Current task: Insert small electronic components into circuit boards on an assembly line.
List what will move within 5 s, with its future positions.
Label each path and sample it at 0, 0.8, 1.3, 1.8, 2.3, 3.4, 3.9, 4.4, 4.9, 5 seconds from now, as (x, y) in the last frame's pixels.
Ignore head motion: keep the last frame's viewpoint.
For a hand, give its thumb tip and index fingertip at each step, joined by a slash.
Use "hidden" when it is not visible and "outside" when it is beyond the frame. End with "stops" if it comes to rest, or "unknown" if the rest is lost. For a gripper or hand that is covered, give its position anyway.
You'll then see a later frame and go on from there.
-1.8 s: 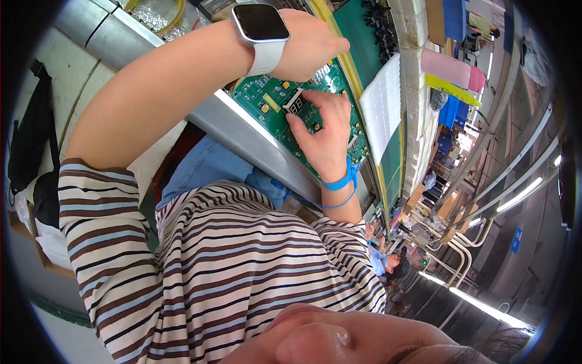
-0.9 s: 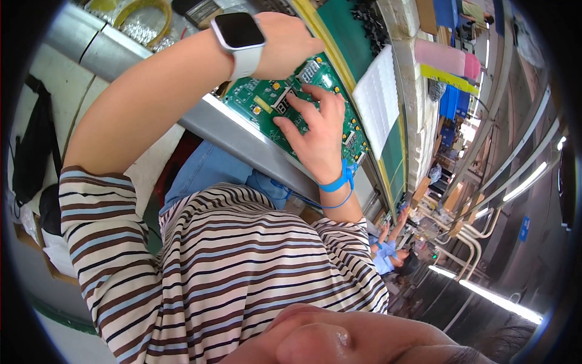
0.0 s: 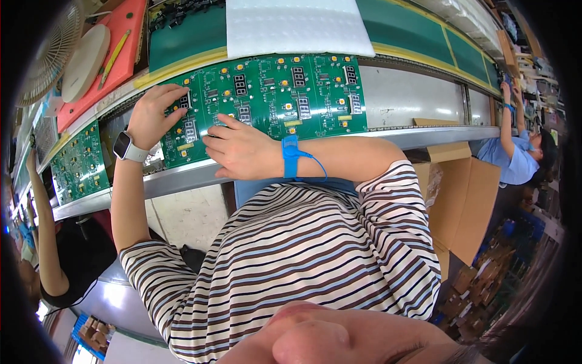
empty white foam sheet: (296, 25) (296, 25) (291, 17) outside (176, 321) (218, 289) (210, 302) hidden hidden hidden
small black component: hidden hidden hidden hidden hidden hidden hidden (360, 64) (325, 88) (328, 89)
small black component: hidden hidden hidden hidden hidden hidden hidden hidden (157, 32) (177, 23)
left hand: (180, 110)/(184, 89) (182, 112)/(188, 94) (197, 78)/(197, 68) (152, 37)/(143, 23) (204, 326)/(208, 328) (241, 303)/(241, 301) (153, 287)/(148, 283) (161, 33)/(157, 25) (164, 34)/(153, 31) (183, 28)/(177, 17)

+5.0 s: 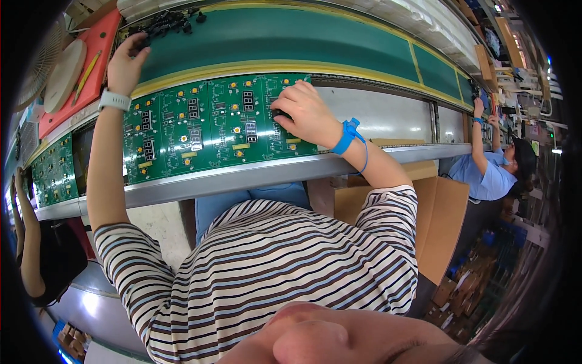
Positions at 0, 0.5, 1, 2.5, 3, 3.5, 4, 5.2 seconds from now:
green circuit board panel: (164, 129) (164, 129) (164, 129) (165, 134) (173, 132) (214, 132) (214, 132) (215, 119)
green circuit board panel: (257, 118) (257, 118) (257, 118) (268, 105) (278, 111) (309, 118) (309, 118) (331, 106)
green circuit board panel: (61, 168) (61, 168) (61, 168) (61, 168) (61, 168) (61, 168) (73, 155) (114, 150)
green circuit board panel: (43, 180) (43, 180) (43, 180) (43, 180) (43, 180) (43, 180) (46, 175) (68, 172)
small black component: (142, 44) (220, 119) (228, 119) hidden (251, 111) hidden hidden hidden
small black component: hidden hidden (200, 14) (178, 126) (192, 124) (192, 124) hidden hidden
left hand: (147, 48)/(144, 37) (215, 126)/(220, 114) (223, 128)/(226, 119) (122, 160)/(117, 147) (146, 163)/(140, 144) (105, 152)/(91, 138) (50, 181)/(44, 186) (90, 185)/(74, 174)
right hand: (279, 117)/(276, 108) (262, 100)/(259, 82) (197, 19)/(203, 9) (180, 129)/(177, 120) (196, 37)/(194, 31) (202, 26)/(207, 17) (191, 98)/(186, 85) (188, 152)/(179, 142)

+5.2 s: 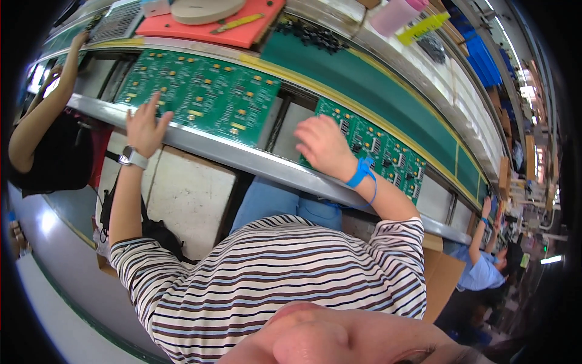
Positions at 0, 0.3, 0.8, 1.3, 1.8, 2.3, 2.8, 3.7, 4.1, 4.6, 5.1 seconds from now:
green circuit board panel: (344, 136) (360, 140) (438, 196) (451, 204) stops
green circuit board panel: (400, 168) (409, 176) (456, 211) (468, 216) stops
green circuit board panel: (232, 102) (269, 113) (269, 112) (269, 112) (269, 112) (269, 112) (269, 112) (269, 112) (269, 112) (257, 114) (349, 148)
green circuit board panel: (159, 84) (188, 89) (189, 88) (189, 88) (189, 88) (189, 88) (189, 88) (189, 88) (189, 88) (189, 90) (281, 120)
foam sheet of digit displays: (118, 22) (118, 22) (118, 22) (126, 15) (120, 17) (114, 18) (110, 15) (406, 91) (383, 84) (382, 79) (390, 80)
left hand: (168, 114)/(157, 91) (193, 119)/(187, 98) (109, 46)/(110, 48) (109, 32)/(105, 39) (105, 35)/(105, 41) (101, 33)/(104, 34) (74, 43)/(79, 37) (375, 110)/(367, 70) (332, 123)/(340, 88) (154, 81)/(141, 80) (281, 100)/(280, 70)
right hand: (299, 147)/(299, 135) (313, 161)/(312, 155) (416, 191)/(416, 190) (377, 183)/(376, 181) (375, 186)/(374, 183) (374, 185)/(374, 183) (372, 182)/(372, 181) (411, 102)/(405, 83) (410, 102)/(406, 96) (412, 94)/(411, 84) (361, 93)/(368, 78)

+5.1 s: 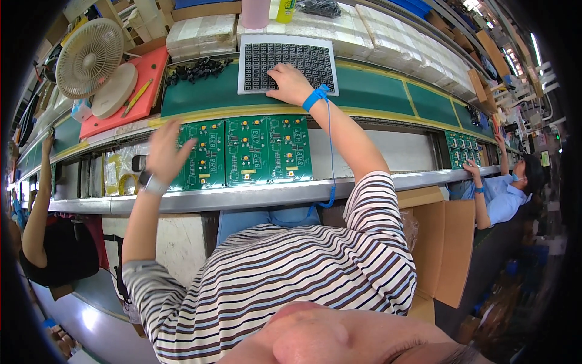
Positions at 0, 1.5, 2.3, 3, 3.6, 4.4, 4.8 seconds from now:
left hand: (190, 142)/(178, 118) (248, 96)/(246, 80) (247, 98)/(247, 77) (245, 69)/(249, 71) (244, 71)/(249, 74) (249, 98)/(248, 83) (248, 98)/(247, 81)
right hand: (268, 93)/(269, 75) (262, 96)/(262, 81) (260, 93)/(257, 83) (252, 99)/(249, 78) (243, 98)/(246, 81) (261, 99)/(261, 83) (261, 98)/(262, 80)

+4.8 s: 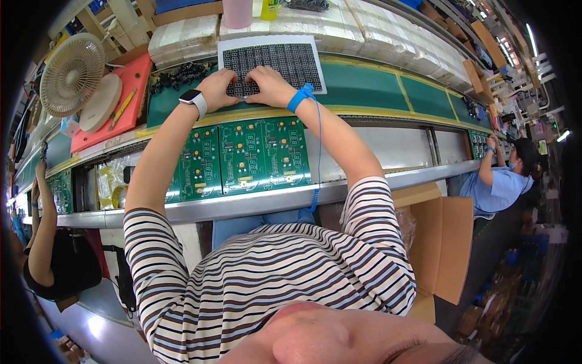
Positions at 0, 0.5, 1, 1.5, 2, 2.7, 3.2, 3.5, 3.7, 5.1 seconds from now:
seven-segment display: hidden hidden (286, 163) hidden hidden (301, 166) (307, 161) (306, 162) hidden hidden
seven-segment display: hidden hidden (277, 166) (279, 171) (277, 171) (277, 173) (276, 174) (276, 173) (278, 174) (259, 140)
left hand: (235, 100)/(234, 83) (244, 98)/(241, 82) (278, 177)/(279, 154) (280, 182)/(275, 165) (278, 182)/(273, 165) (283, 184)/(273, 165) (281, 184)/(273, 165) (282, 184)/(277, 160) (285, 185)/(285, 144) (257, 189)/(252, 149)
right hand: (248, 100)/(248, 81) (255, 97)/(252, 81) (303, 146)/(297, 127) (304, 147)/(299, 128) (304, 147)/(299, 130) (306, 175)/(302, 160) (311, 170)/(306, 157) (308, 172)/(303, 158) (292, 180)/(285, 166) (271, 148)/(265, 137)

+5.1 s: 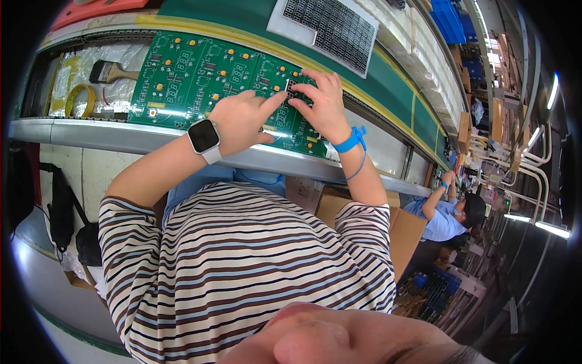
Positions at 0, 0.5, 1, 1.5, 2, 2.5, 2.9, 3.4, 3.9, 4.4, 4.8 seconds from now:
bunch of seven-segment displays: hidden hidden hidden hidden (325, 43) (325, 43) (327, 44) (319, 35) (229, 20) (258, 25) (215, 51)
left hand: (264, 139)/(284, 95) (282, 168)/(315, 112) (264, 157)/(258, 126) (261, 156)/(257, 126) (308, 59)/(327, 33) (306, 46)/(316, 31) (312, 51)/(321, 32) (304, 42)/(314, 23) (214, 31)/(226, 6) (247, 36)/(255, 15) (215, 68)/(221, 38)
right hand: (294, 101)/(296, 87) (282, 156)/(276, 133) (289, 131)/(290, 115) (292, 127)/(295, 111) (324, 56)/(332, 38) (320, 56)/(327, 40) (323, 58)/(332, 40) (317, 49)/(322, 31) (234, 36)/(239, 8) (259, 38)/(264, 19) (244, 91)/(245, 63)

